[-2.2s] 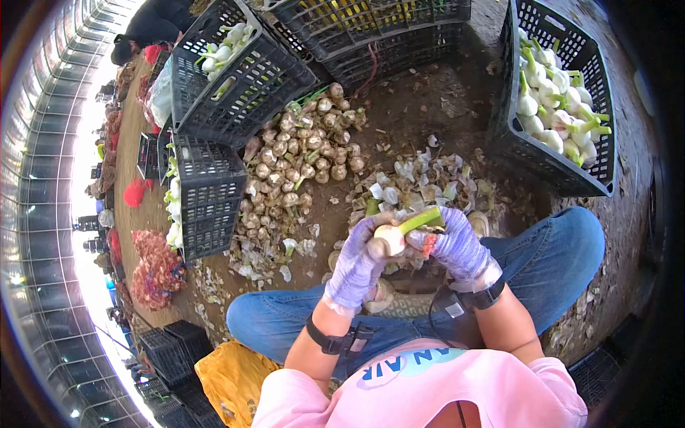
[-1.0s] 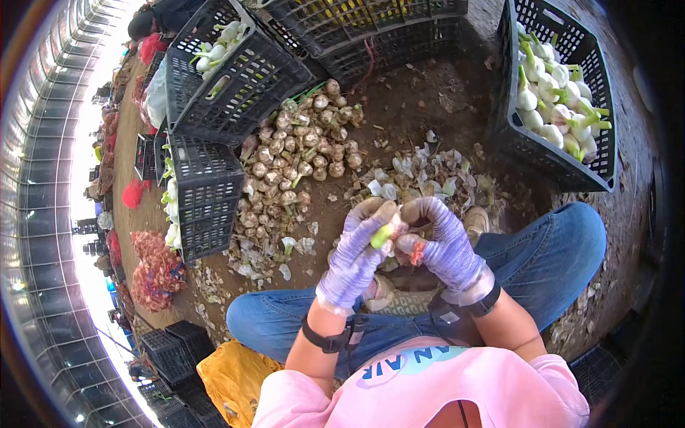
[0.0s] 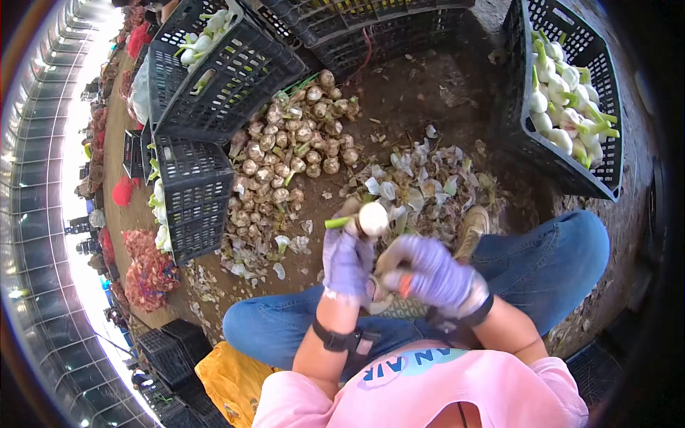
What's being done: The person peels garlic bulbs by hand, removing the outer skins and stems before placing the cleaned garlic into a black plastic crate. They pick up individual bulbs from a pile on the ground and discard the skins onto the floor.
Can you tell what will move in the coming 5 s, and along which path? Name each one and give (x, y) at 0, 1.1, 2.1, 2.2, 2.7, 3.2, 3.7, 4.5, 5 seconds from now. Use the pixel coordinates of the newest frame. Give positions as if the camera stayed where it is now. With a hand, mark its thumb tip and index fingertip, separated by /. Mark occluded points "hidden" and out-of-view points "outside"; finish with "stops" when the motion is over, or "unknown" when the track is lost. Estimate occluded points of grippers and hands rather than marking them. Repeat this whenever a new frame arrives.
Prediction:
garlic bulb with green stem: (371, 219) (375, 252) (370, 272) (372, 275) (362, 268) (352, 261) (367, 255) hidden hidden
garlic bulb with green stem: (350, 156) (387, 231) (388, 247) (391, 245) (390, 242) (352, 229) (376, 221) hidden hidden
garlic bulb with green stem: hidden hidden hidden hidden hidden hidden hidden (298, 124) (335, 145)
left hand: (354, 223)/(351, 201) (399, 254)/(384, 211) (377, 244)/(385, 230) (387, 250)/(374, 220) (381, 245)/(373, 225) (338, 234)/(345, 212) (367, 222)/(373, 213) (302, 124)/(294, 116) (349, 153)/(335, 130)
right hand: (390, 271)/(387, 263) (408, 225)/(402, 209) (409, 255)/(405, 239) (413, 249)/(414, 229) (416, 257)/(405, 227) (419, 255)/(414, 224) (437, 208)/(430, 187) (406, 194)/(403, 186) (397, 209)/(392, 201)

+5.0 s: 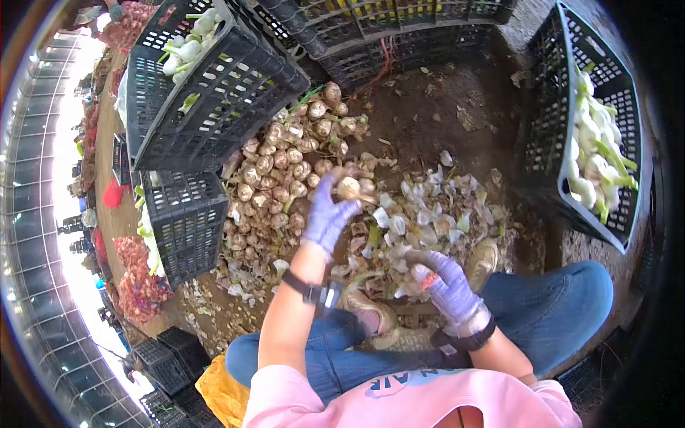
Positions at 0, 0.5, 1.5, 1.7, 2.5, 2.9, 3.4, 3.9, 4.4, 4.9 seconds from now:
garlic bulb with green stem: (348, 188) (419, 352) (424, 351) (420, 351) (414, 340) (415, 342) (420, 348) (419, 359) (366, 267) (375, 185)
garlic bulb with green stem: hidden (388, 197) (388, 197) (388, 197) (388, 197) (388, 197) (388, 197) (388, 197) (388, 197) (388, 180)
left hand: (365, 200)/(347, 168) (427, 350)/(400, 311) (427, 360)/(404, 305) (416, 352)/(399, 301) (400, 320)/(400, 289) (406, 324)/(396, 293) (416, 340)/(415, 323) (408, 345)/(403, 334) (342, 242)/(349, 231) (380, 184)/(373, 173)
right hand: (417, 272)/(410, 258) (436, 328)/(426, 308) (439, 319)/(431, 296) (438, 333)/(428, 309) (430, 328)/(415, 305) (470, 333)/(431, 306) (426, 323)/(428, 295) (457, 305)/(448, 303) (423, 303)/(421, 288) (442, 257)/(435, 241)

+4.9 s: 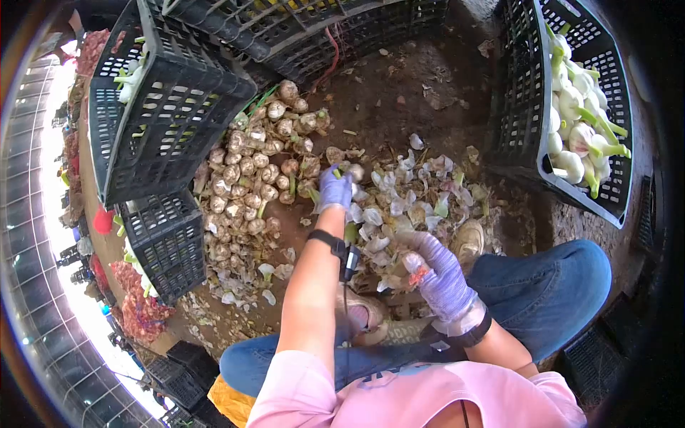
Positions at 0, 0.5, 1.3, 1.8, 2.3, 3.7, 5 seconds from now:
garlic bulb with green stem: (342, 180) (376, 356) (366, 382) (364, 399) (367, 378) (59, 152) hidden
garlic bulb with green stem: (355, 172) (392, 325) (377, 365) (376, 378) (389, 360) (66, 117) hidden
garlic bulb with green stem: (335, 155) (335, 155) (335, 155) (335, 155) (335, 155) (335, 155) (389, 290)
left hand: (350, 177)/(341, 167) (406, 333)/(381, 280) (353, 338)/(380, 307) (377, 367)/(380, 319) (367, 343)/(368, 302) (88, 232)/(108, 199) (392, 339)/(382, 325)
right hand: (408, 256)/(401, 239) (416, 310)/(407, 280) (406, 340)/(400, 322) (408, 339)/(387, 322) (444, 328)/(406, 309) (403, 304)/(389, 276) (406, 322)/(398, 306)

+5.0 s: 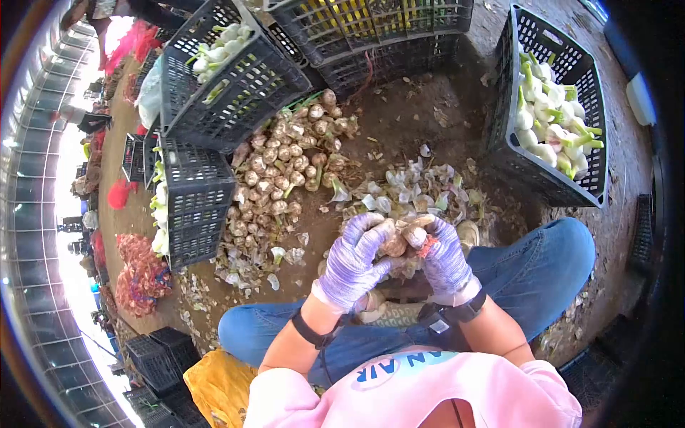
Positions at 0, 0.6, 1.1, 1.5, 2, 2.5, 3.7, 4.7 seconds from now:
garlic bulb with green stem: (394, 241) (382, 251) (381, 237) (382, 233) (366, 224) (316, 214) (363, 254) (363, 268)
garlic bulb with green stem: hidden hidden hidden hidden hidden hidden (376, 230) (383, 247)
left hand: (396, 262)/(390, 225) (360, 231)/(388, 233) (377, 237)/(376, 219) (372, 246)/(367, 224) (344, 225)/(355, 216) (309, 193)/(308, 194) (388, 253)/(365, 211) (392, 273)/(371, 228)
right hand: (408, 233)/(402, 226) (409, 257)/(409, 241) (420, 241)/(398, 229) (448, 212)/(430, 206) (394, 259)/(402, 222) (404, 227)/(412, 224) (401, 229)/(392, 215) (405, 253)/(393, 230)

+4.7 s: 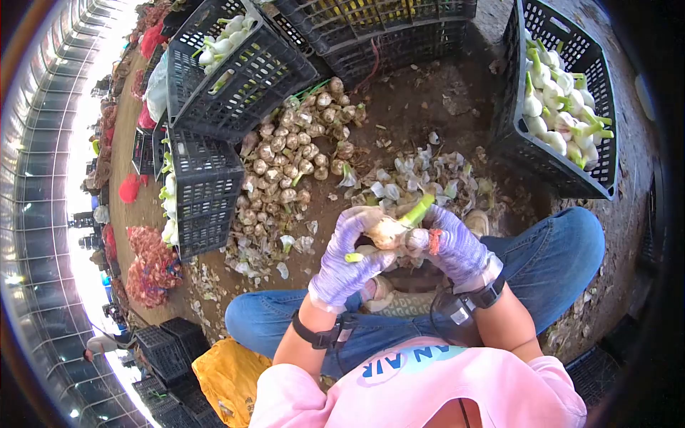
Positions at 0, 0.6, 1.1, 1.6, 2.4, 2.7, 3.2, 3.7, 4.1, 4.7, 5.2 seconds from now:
garlic bulb with green stem: (367, 255) (374, 266) (359, 249) (372, 258) (362, 260) (357, 261) (368, 239) (328, 206) hidden hidden hidden
garlic bulb with green stem: (387, 232) (390, 242) (379, 227) (392, 237) (390, 233) (381, 242) (378, 209) (335, 174) hidden hidden hidden
garlic bulb with green stem: (338, 167) (338, 167) (338, 167) (338, 167) (338, 167) (338, 167) (338, 167) (338, 167) (338, 167) (334, 168) (381, 216)
left hand: (396, 260)/(375, 213) (373, 231)/(379, 213) (371, 228)/(363, 213) (391, 249)/(388, 229) (385, 245)/(378, 225) (357, 250)/(361, 224) (354, 207)/(360, 206) (307, 166)/(321, 162) (241, 119)/(245, 120) (339, 170)/(331, 166) (404, 241)/(379, 189)
right hand: (409, 239)/(397, 215) (410, 241)/(401, 225) (466, 193)/(436, 184) (406, 235)/(405, 220) (395, 246)/(402, 235) (417, 225)/(413, 223) (395, 239)/(408, 196) (413, 219)/(415, 202) (407, 214)/(404, 203) (395, 209)/(393, 201) (407, 218)/(401, 201)

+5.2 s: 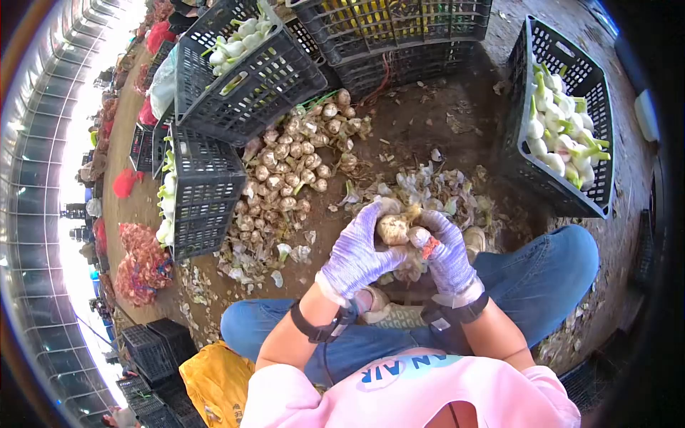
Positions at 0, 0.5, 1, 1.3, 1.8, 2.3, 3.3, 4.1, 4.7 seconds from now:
garlic bulb with green stem: (393, 229) (392, 252) (392, 252) (387, 255) (384, 247) (392, 262) (339, 199) hidden hidden
garlic bulb with dry skin: (348, 162) (348, 162) (348, 162) (348, 162) (348, 162) (348, 162) (348, 162) (360, 159) (401, 232)
left hand: (412, 254)/(390, 202) (401, 268)/(382, 231) (373, 232)/(380, 224) (386, 272)/(393, 237) (378, 250)/(373, 229) (388, 270)/(391, 251) (316, 198)/(327, 185) (356, 162)/(355, 154) (413, 258)/(392, 211)
right hand: (416, 232)/(410, 215) (413, 253)/(410, 249) (431, 242)/(404, 238) (447, 232)/(418, 238) (471, 203)/(449, 196) (406, 260)/(404, 246) (421, 229)/(419, 221) (408, 214)/(410, 194) (420, 229)/(416, 217)

